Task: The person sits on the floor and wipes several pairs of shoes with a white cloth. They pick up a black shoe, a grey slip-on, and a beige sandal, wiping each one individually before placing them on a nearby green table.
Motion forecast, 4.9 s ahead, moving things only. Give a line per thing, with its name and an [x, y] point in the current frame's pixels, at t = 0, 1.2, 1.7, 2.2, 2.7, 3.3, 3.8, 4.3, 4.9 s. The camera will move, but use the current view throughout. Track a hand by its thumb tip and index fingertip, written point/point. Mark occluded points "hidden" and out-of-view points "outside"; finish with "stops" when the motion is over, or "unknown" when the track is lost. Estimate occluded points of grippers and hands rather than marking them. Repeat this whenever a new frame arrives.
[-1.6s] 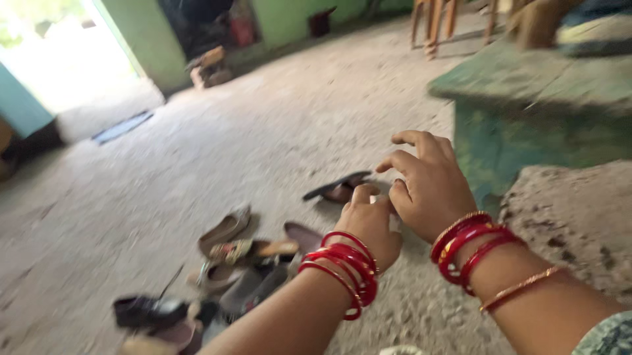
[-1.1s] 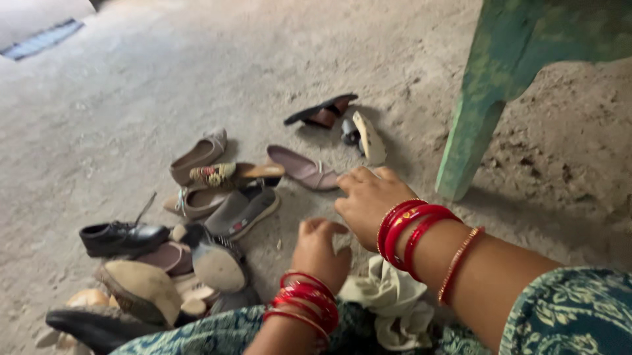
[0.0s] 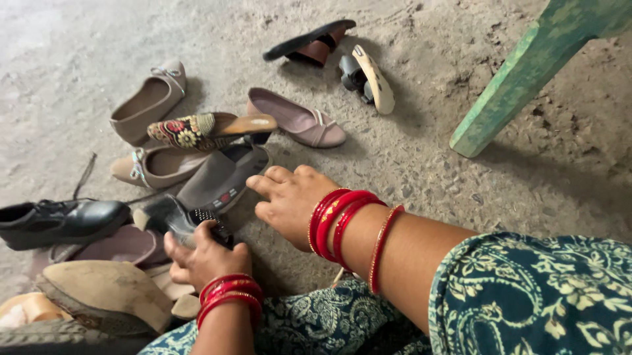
black studded sandal: [188, 221] [625, 269] outside [599, 273] [579, 300] [584, 278] [588, 259] [585, 281] [504, 251]
white cloth: [354, 264] [354, 264] [354, 264] [354, 250] [399, 215] [399, 242] [371, 262] [388, 253] [419, 252]
left hand: [240, 248]/[216, 226] [484, 262]/[487, 201] [478, 222]/[460, 188] [434, 273]/[443, 250] [486, 231]/[456, 197] [510, 261]/[490, 228] [442, 261]/[442, 239] [485, 246]/[473, 226] [514, 252]/[506, 228]
right hand: [282, 219]/[271, 210] [607, 250]/[563, 206] outside/[612, 243] [559, 301]/[565, 277] [518, 251]/[508, 270] [524, 251]/[503, 264] [526, 248]/[514, 267] [507, 252]/[484, 259] [510, 262]/[510, 232]

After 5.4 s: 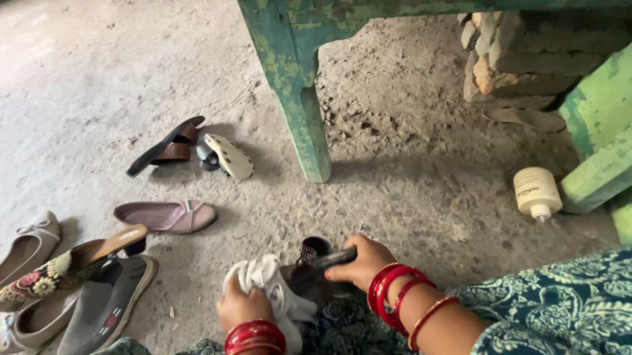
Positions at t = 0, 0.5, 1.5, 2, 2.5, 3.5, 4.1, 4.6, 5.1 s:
black studded sandal: [318, 264] [328, 249] [307, 245] [324, 267] [320, 260] [310, 242] [328, 242] [335, 236] [338, 248]
white cloth: [272, 294] [288, 253] [293, 280] [309, 257] [302, 268] [267, 244] [302, 202] [302, 216] [305, 226]
left hand: [254, 290]/[237, 270] [305, 254]/[300, 236] [261, 255]/[264, 255] [311, 237]/[309, 226] [332, 262]/[325, 233] [268, 254]/[263, 232] [291, 235]/[290, 196] [291, 234]/[292, 204] [295, 236]/[294, 212]
right hand: [331, 275]/[346, 256] [316, 244]/[324, 249] [314, 257]/[321, 224] [338, 280]/[315, 225] [346, 271]/[342, 227] [337, 244]/[333, 209] [332, 232]/[329, 224] [343, 227]/[339, 218] [339, 232]/[334, 227]

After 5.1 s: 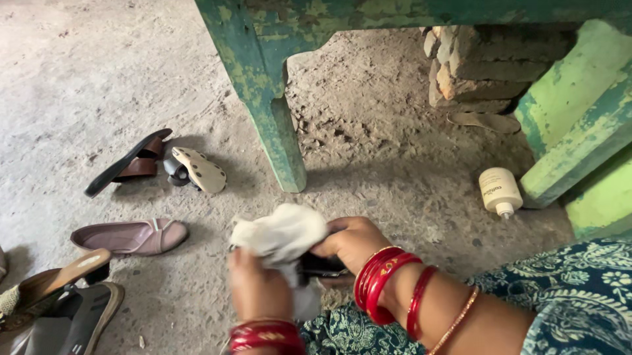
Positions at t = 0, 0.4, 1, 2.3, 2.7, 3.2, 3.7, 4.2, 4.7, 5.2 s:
black studded sandal: [316, 263] [329, 257] [314, 240] [292, 233] [312, 223] [295, 231] [294, 222] [289, 220] [300, 232] [299, 232]
white cloth: [281, 242] [283, 244] [274, 256] [290, 297] [280, 280] [318, 280] [301, 293] [301, 269] [308, 295] [302, 300]
left hand: [271, 253]/[270, 228] [262, 262]/[266, 224] [279, 282]/[279, 243] [281, 274]/[263, 236] [267, 241]/[269, 232] [315, 269]/[309, 227] [287, 274]/[270, 261] [295, 266]/[292, 241] [297, 296]/[281, 259] [284, 281]/[273, 271]
right hand: [316, 247]/[311, 241] [325, 239]/[320, 237] [334, 226]/[333, 229] [316, 227]/[314, 217] [329, 216]/[326, 216] [317, 239]/[315, 232] [309, 243]/[316, 226] [308, 243]/[314, 227] [312, 235]/[320, 223] [316, 244]/[321, 230]

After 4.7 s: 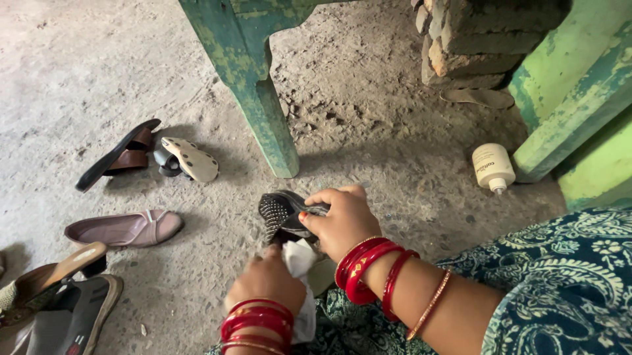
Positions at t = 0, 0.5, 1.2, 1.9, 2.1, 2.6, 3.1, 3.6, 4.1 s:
black studded sandal: [288, 214] [288, 214] [288, 214] [285, 228] [264, 224] [276, 210] [247, 214] [252, 213] [254, 213]
white cloth: [299, 276] [294, 281] [272, 264] [299, 271] [280, 264] [303, 246] [282, 243] [281, 251] [288, 257]
left hand: [288, 278]/[272, 242] [276, 264]/[266, 254] [230, 244]/[251, 225] [289, 254]/[284, 238] [275, 252]/[272, 239] [293, 238]/[282, 204] [274, 237]/[265, 225] [278, 241]/[272, 226] [273, 243]/[265, 234]
right hand: [300, 217]/[309, 204] [305, 225]/[310, 212] [304, 224]/[308, 217] [291, 248]/[296, 232] [278, 248]/[282, 228] [298, 202]/[299, 214] [277, 214]/[277, 213] [284, 229]/[287, 225] [284, 234]/[287, 221]

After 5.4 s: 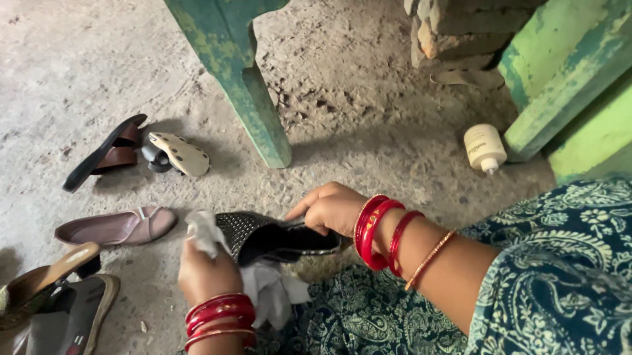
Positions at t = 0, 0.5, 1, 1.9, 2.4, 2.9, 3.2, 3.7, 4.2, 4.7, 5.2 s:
black studded sandal: [272, 238] [242, 204] [249, 216] [192, 30] outside outside outside outside outside outside outside
white cloth: [252, 276] [254, 234] [277, 216] hidden hidden hidden hidden hidden hidden hidden hidden
left hand: [212, 239]/[200, 234] [295, 220]/[284, 198] [287, 224]/[281, 213] [192, 133]/[55, 0] unknown
right hand: [319, 228]/[292, 223] [277, 228]/[301, 196] [287, 234]/[287, 200] outside unknown

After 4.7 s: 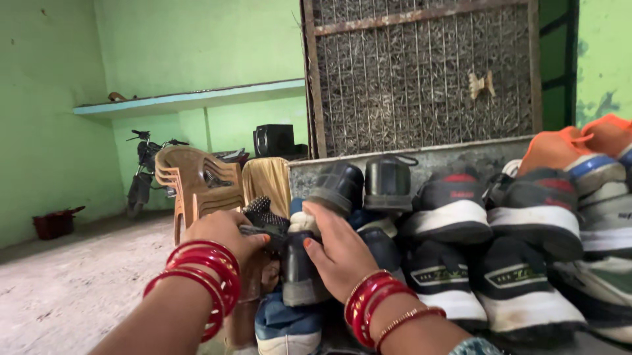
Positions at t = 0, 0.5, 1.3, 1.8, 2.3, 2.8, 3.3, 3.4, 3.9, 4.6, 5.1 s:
black studded sandal: outside outside outside outside [364, 171] [240, 156] [261, 163] [265, 182] [278, 198] [277, 208] [267, 200]
left hand: [265, 239]/[247, 231] [255, 191]/[244, 196] [266, 274]/[244, 218] outside/[364, 283] outside/[330, 209] [258, 221]/[212, 163] [267, 196]/[250, 161] [270, 209]/[259, 180] [277, 208]/[279, 191] [272, 237]/[276, 203] [235, 247]/[246, 179]
right hand: [308, 242]/[309, 203] [301, 242]/[299, 205] [293, 240]/[292, 226] outside [321, 212]/[363, 253] [290, 98]/[286, 165] [286, 267]/[303, 180] [278, 274]/[301, 185] [286, 265]/[308, 217] [282, 268]/[306, 196] [358, 280]/[331, 193]

